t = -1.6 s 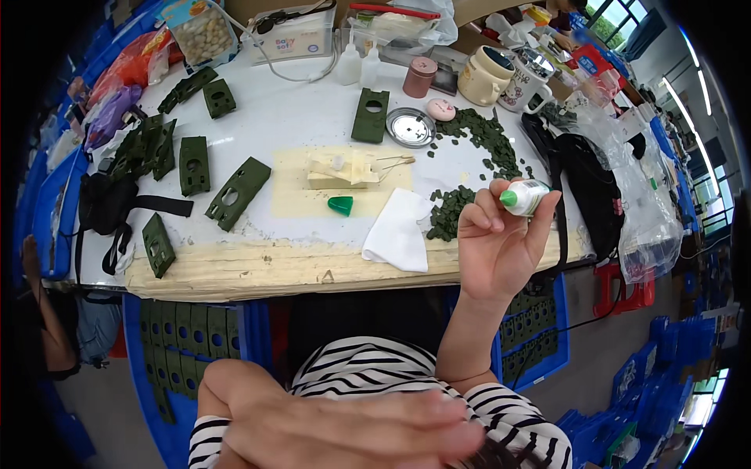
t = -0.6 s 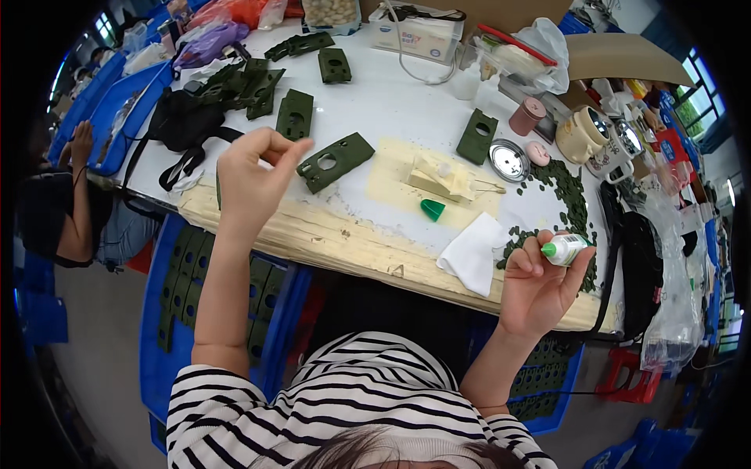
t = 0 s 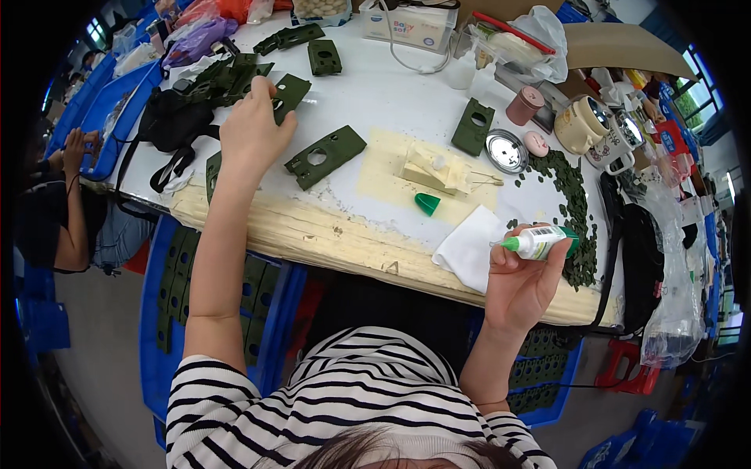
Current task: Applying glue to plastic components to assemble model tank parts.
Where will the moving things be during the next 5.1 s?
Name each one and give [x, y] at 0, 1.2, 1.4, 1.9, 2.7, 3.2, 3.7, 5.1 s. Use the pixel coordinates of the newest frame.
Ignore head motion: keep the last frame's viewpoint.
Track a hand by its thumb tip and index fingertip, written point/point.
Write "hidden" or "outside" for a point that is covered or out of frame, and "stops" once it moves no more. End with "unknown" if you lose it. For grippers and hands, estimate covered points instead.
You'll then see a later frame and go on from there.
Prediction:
white and green glue bottle: [540, 243] [507, 250] [599, 311] [520, 243] [507, 241] [507, 243] [508, 244] [522, 243]
green plastic tank hull: [285, 98] [419, 219] [415, 226] [417, 237] stops
left hand: [290, 115]/[270, 93] [434, 262]/[431, 179] [428, 271]/[431, 194] [427, 277]/[429, 210] [430, 276]/[432, 211] [429, 277]/[433, 212] [427, 279]/[432, 210] [418, 257]/[434, 196]
right hand: [569, 245]/[544, 224] [533, 255]/[502, 231] [626, 355]/[612, 298] [532, 255]/[522, 224] [517, 255]/[510, 224] [515, 253]/[510, 227] [519, 254]/[510, 228] [546, 257]/[524, 228]

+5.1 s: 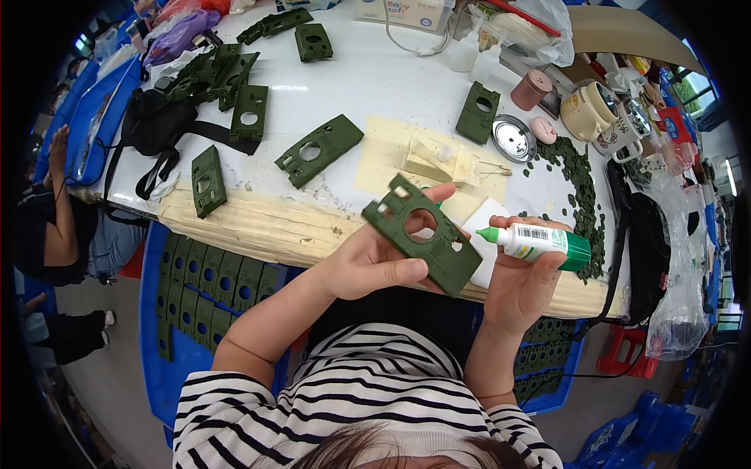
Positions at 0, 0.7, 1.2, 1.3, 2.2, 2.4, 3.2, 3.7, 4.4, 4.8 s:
white and green glue bottle: [537, 243] [518, 236] [515, 237] [515, 237] [514, 237] [516, 240] [511, 242] [555, 236] [537, 235] [536, 237]
green plastic tank hull: [422, 233] [437, 264] [436, 264] [436, 264] [435, 265] [435, 264] [432, 264] [438, 256] stops
left hand: [429, 263]/[442, 190] [427, 273]/[454, 233] [425, 276]/[453, 236] [425, 277]/[454, 236] [425, 278]/[453, 236] [425, 274]/[453, 236] [425, 270]/[453, 239] [426, 268]/[454, 239] [426, 279]/[453, 221] [425, 278]/[454, 219]
right hand: [564, 261]/[539, 226] [529, 258]/[520, 215] [520, 260]/[515, 217] [521, 259]/[516, 216] [522, 259]/[516, 217] [526, 258]/[517, 217] [513, 260]/[513, 220] [586, 256]/[556, 216] [557, 243]/[532, 213] [552, 244]/[529, 214]

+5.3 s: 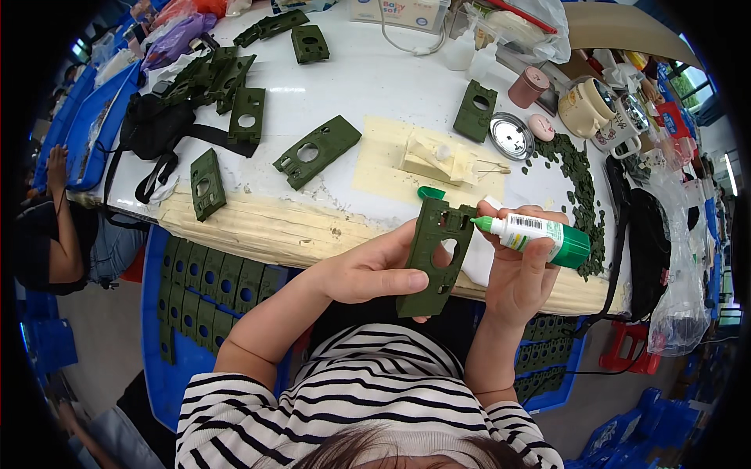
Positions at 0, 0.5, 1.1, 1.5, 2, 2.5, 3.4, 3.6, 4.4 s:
white and green glue bottle: [535, 234] [540, 240] [532, 241] [531, 241] [552, 245] [551, 253] [534, 250] [538, 253] [533, 268]
green plastic tank hull: [437, 258] [434, 256] [434, 254] [435, 254] [416, 253] [326, 208] [330, 179] [325, 163] [321, 166]
green plastic tank hull: [317, 151] [317, 151] [317, 151] [317, 151] [317, 151] [317, 151] [314, 139] [305, 126] [303, 130]
left hand: [424, 279]/[452, 219] [419, 274]/[450, 218] [419, 275]/[448, 221] [420, 275]/[449, 221] [421, 303]/[442, 213] [348, 228]/[315, 180] [332, 201]/[302, 157] [333, 179]/[304, 140] [469, 258]/[475, 247]
right hand: [550, 241]/[527, 212] [556, 251]/[530, 217] [541, 248]/[523, 219] [538, 250]/[521, 221] [584, 256]/[549, 228] [577, 262]/[550, 234] [561, 254]/[527, 232] [564, 257]/[531, 237] [542, 271]/[527, 250]

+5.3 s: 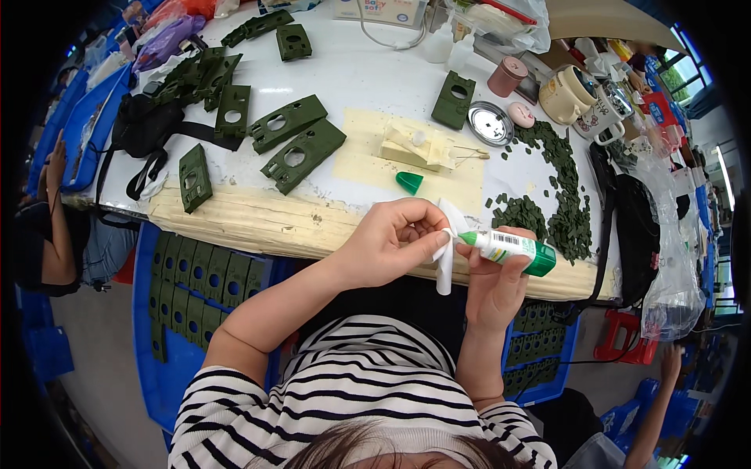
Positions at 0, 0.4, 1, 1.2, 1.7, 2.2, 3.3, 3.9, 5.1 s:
white and green glue bottle: [510, 249] [517, 246] [522, 245] [520, 241] [532, 252] [527, 249] [505, 272] [603, 328] hidden
green plastic tank hull: [195, 178] [195, 178] [195, 178] [195, 178] [195, 178] [195, 178] [410, 231] [397, 233] hidden
white tissue: [449, 238] [453, 241] [451, 239] [448, 240] [456, 230] [451, 212] stops
left hand: [444, 238]/[446, 237] [443, 233]/[448, 222] [441, 246]/[437, 236] [433, 248]/[425, 239] [450, 268]/[461, 243] [265, 191]/[213, 173] [370, 268]/[319, 142] [403, 273]/[408, 201] unknown
right hand: [525, 258]/[502, 230] [539, 254]/[510, 227] [548, 249]/[516, 227] [547, 246]/[516, 223] [558, 261]/[529, 232] [553, 254]/[524, 228] [529, 292]/[489, 254] [612, 380]/[609, 311] unknown

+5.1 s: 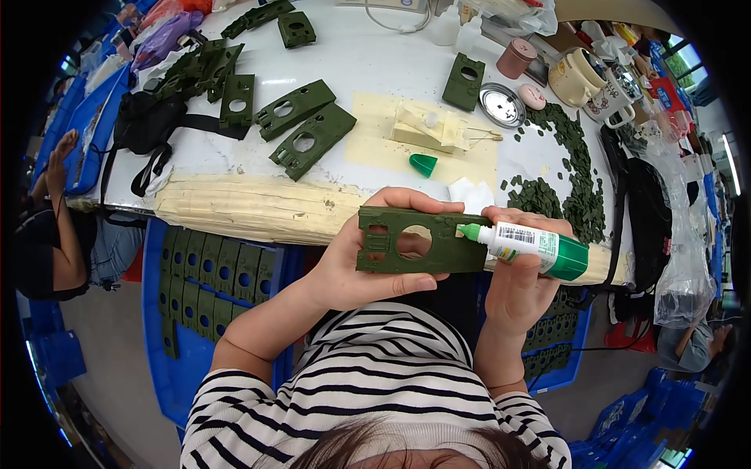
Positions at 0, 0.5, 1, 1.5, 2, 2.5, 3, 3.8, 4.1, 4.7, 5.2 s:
white and green glue bottle: hidden [525, 244] [524, 244] [525, 244] [524, 244] [523, 244] [534, 243] [508, 243] stops
green plastic tank hull: hidden [420, 240] [419, 238] [417, 236] [416, 234] [415, 235] [429, 253] [432, 278] stops

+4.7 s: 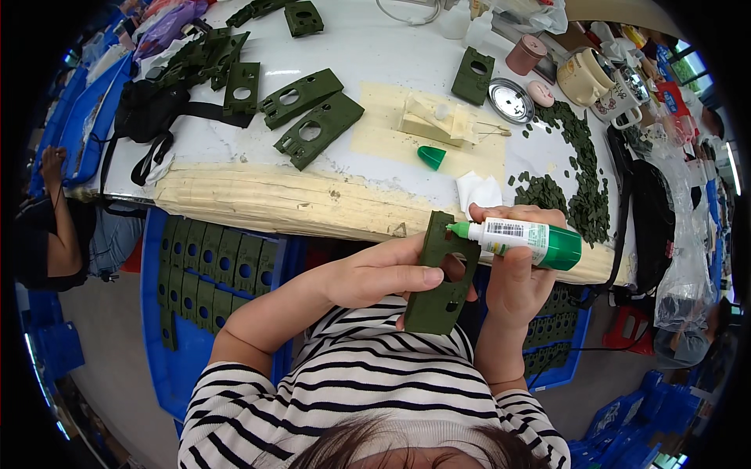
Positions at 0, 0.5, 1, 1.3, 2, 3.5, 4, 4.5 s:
white and green glue bottle: [519, 239] [517, 242] [515, 244] [515, 244] [515, 243] [537, 241] stops
green plastic tank hull: [442, 273] [441, 272] [440, 271] [441, 271] [441, 271] [433, 262] stops
left hand: [439, 270]/[468, 258] [438, 266]/[466, 256] [437, 266]/[466, 256] [438, 267]/[467, 255] [440, 269]/[468, 256] [430, 265]/[460, 233] [428, 262]/[459, 233] [428, 257]/[460, 230]

